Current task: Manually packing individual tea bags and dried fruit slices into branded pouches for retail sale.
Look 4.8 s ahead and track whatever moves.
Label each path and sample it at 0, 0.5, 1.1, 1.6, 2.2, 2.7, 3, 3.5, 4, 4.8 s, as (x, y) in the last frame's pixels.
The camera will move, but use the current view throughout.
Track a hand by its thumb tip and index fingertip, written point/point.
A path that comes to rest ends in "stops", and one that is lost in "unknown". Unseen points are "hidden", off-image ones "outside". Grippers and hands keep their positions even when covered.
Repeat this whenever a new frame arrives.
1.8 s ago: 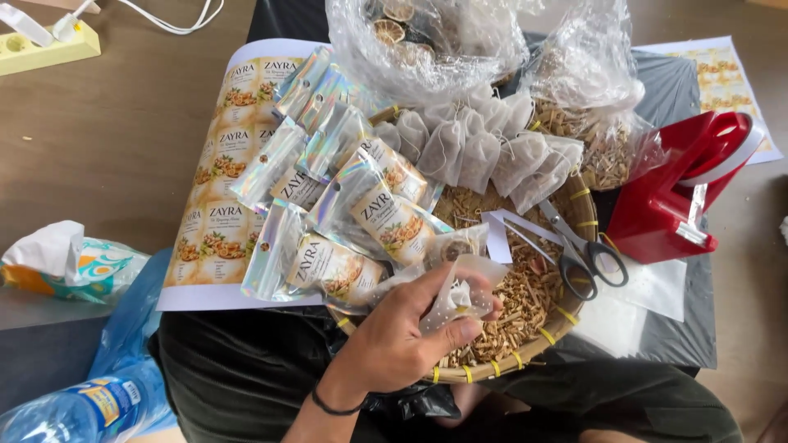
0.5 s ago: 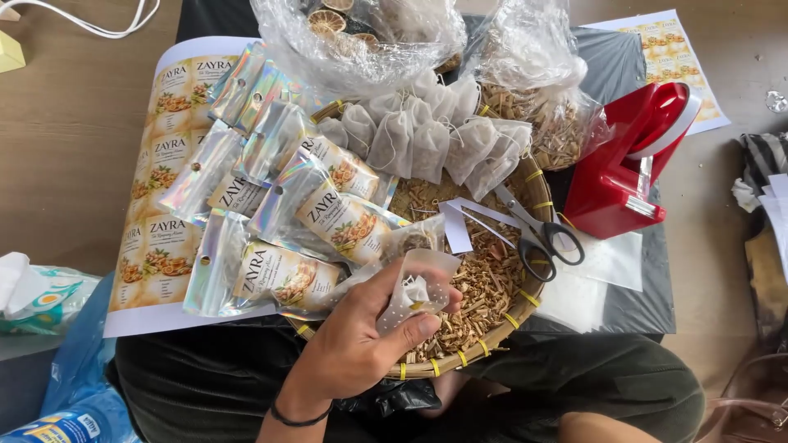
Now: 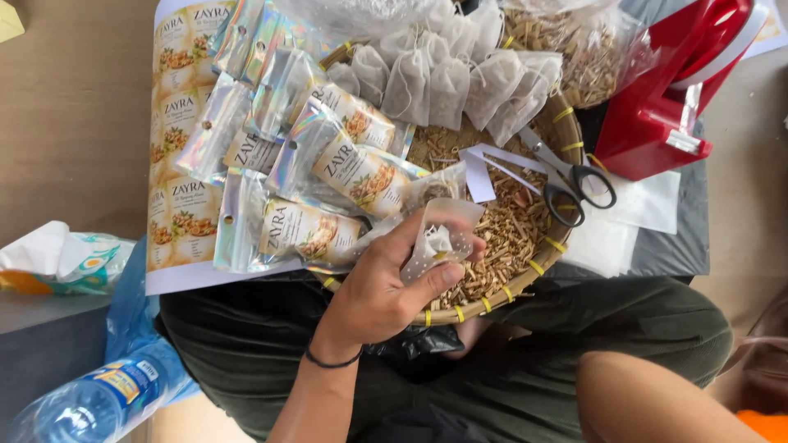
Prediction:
small frosted sachet with tea bag and dried citrus slice: (441, 240) (421, 239) (427, 232) (449, 233) (455, 242) (457, 250) (458, 256) (460, 266) stops
left hand: (463, 265)/(470, 238) (442, 266)/(455, 232) (423, 246)/(456, 196) (438, 248)/(457, 222) (437, 244)/(458, 216) (429, 234)/(457, 214) (427, 239)/(456, 215) (425, 238)/(452, 235) (423, 244)/(443, 253) (437, 249)/(436, 252)

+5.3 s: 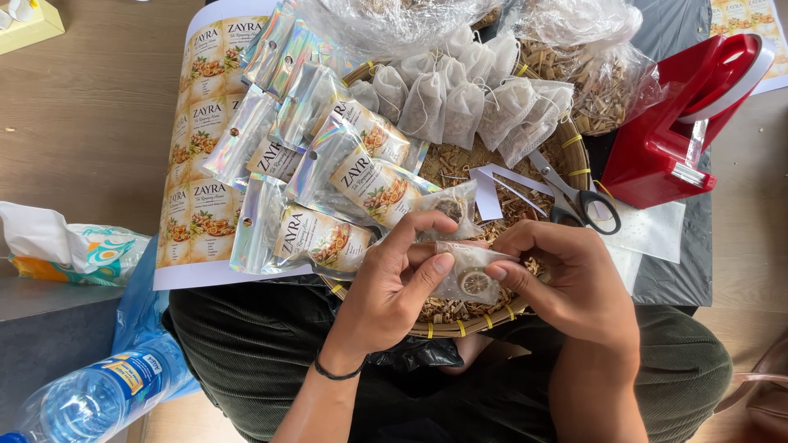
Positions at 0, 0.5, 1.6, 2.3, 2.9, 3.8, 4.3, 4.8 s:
small frosted sachet with tea bag and dried citrus slice: (472, 273) (479, 270) (487, 273) stops
piece of clear adhesive tape: hidden hidden (714, 135) (731, 163) (721, 167) (693, 182) (691, 182) (688, 189)
left hand: (450, 257)/(456, 238) (455, 263)/(451, 268) (461, 269)/(466, 267) (461, 270)/(466, 269) (463, 270)/(465, 274) (464, 273)/(458, 279) (465, 273)/(465, 277) (467, 272)/(457, 280)
right hand: (491, 267)/(503, 269) (502, 260)/(505, 255) (704, 147)/(700, 155) (731, 185)/(721, 198) (728, 183)/(704, 222) (692, 190)/(667, 221) (685, 188)/(668, 225) (682, 203)/(671, 233)

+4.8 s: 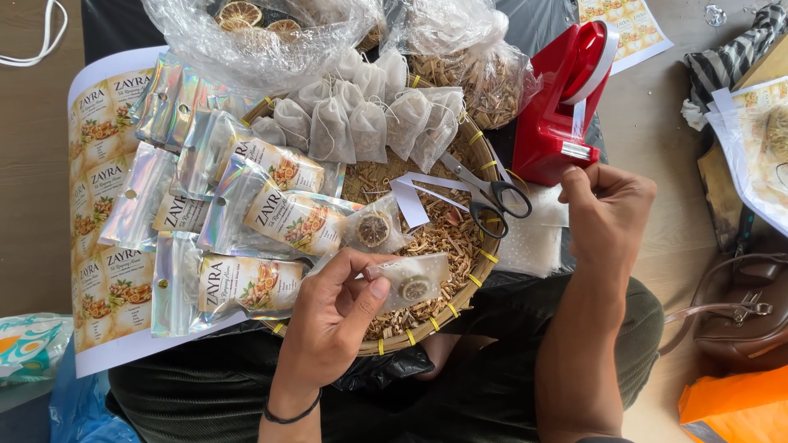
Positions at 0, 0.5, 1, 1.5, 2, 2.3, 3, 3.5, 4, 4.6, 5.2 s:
small frosted sachet with tea bag and dried citrus slice: (411, 281) (408, 280) (395, 279) (389, 279) (390, 279) (389, 278) (390, 279) (390, 281) (389, 287) stops
left hand: (386, 284)/(380, 293) (386, 279)/(378, 289) (377, 275)/(372, 279) (371, 275)/(357, 261) (370, 278)/(378, 279) (370, 284)/(380, 281) (375, 283)/(376, 288) (373, 282)/(371, 293) stops
right hand: (570, 177)/(567, 206) (483, 276)/(495, 279) (400, 303)/(429, 299) (394, 295)/(422, 298) (394, 293)/(419, 295) (393, 297)/(419, 296) (395, 295)/(418, 297) (396, 300)/(418, 293) (394, 302)/(414, 299) (401, 285)/(415, 294) (401, 287)/(418, 297)

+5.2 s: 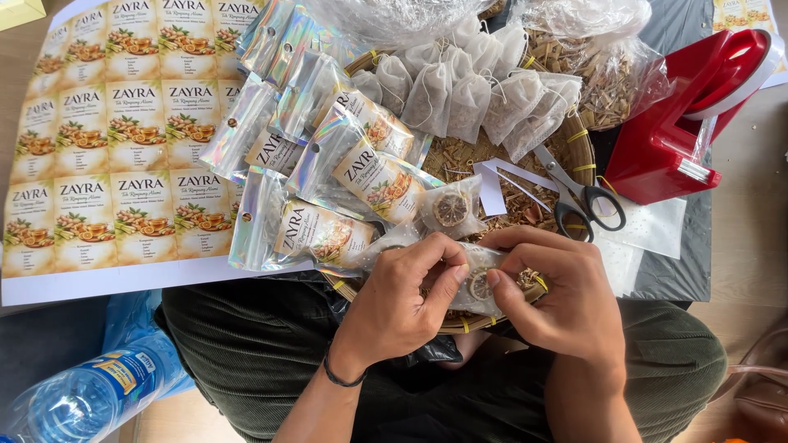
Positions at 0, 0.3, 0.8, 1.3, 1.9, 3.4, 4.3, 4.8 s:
left hand: (465, 267)/(457, 279) (465, 269)/(457, 277) (460, 267)/(444, 258) (462, 273)/(464, 242) (474, 280)/(464, 270) (463, 271)/(452, 267) (465, 274)/(453, 267) (469, 278)/(498, 257)
right hand: (491, 276)/(502, 289) (489, 277)/(500, 289) (487, 278)/(502, 293) (496, 277)/(512, 296) (490, 284)/(498, 286) (518, 289)/(527, 290) (523, 284)/(528, 295) (523, 287)/(529, 301)

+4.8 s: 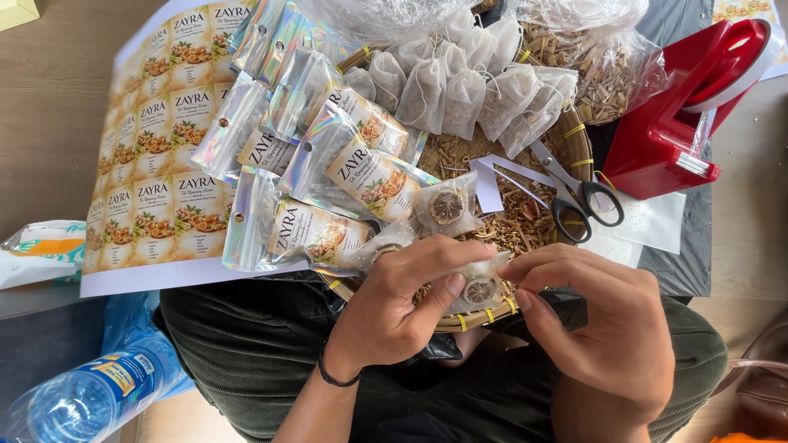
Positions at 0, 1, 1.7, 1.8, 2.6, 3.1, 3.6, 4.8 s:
left hand: (464, 277)/(492, 255) (456, 283)/(499, 275) (453, 285)/(496, 276) (456, 284)/(497, 275) (455, 283)/(493, 279) (455, 283)/(493, 279) (454, 284)/(493, 278) (449, 285)/(496, 280)
right hand: (519, 286)/(525, 300) (518, 294)/(519, 300) (516, 286)/(520, 296) (517, 286)/(520, 295) (517, 282)/(510, 286) (514, 281)/(513, 290) (514, 281)/(513, 287) (516, 282)/(523, 298)

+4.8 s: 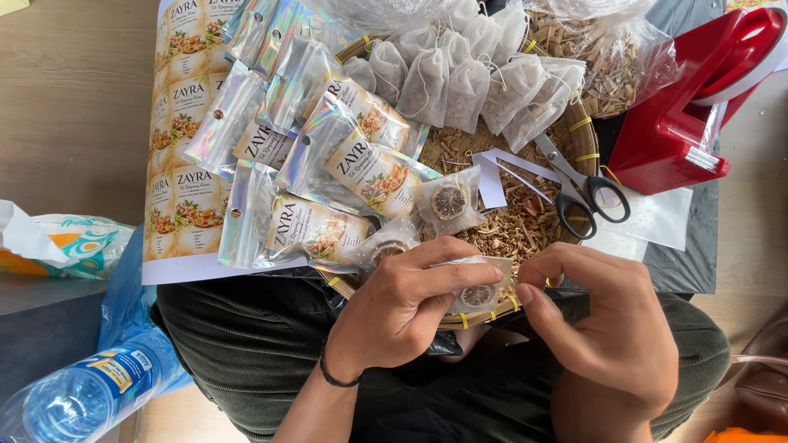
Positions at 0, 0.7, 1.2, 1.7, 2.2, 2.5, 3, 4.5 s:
left hand: (452, 283)/(501, 278) (459, 284)/(498, 281) (458, 283)/(500, 276) (464, 290)/(497, 277) (473, 292)/(483, 268) (471, 294)/(480, 258) (470, 294)/(474, 255) (468, 291)/(469, 249)
right hand: (522, 281)/(528, 296) (518, 278)/(522, 292) (518, 280)/(522, 291) (515, 277)/(519, 288) (517, 284)/(519, 294) (512, 278)/(521, 289) (514, 282)/(515, 282) (505, 273)/(513, 280)

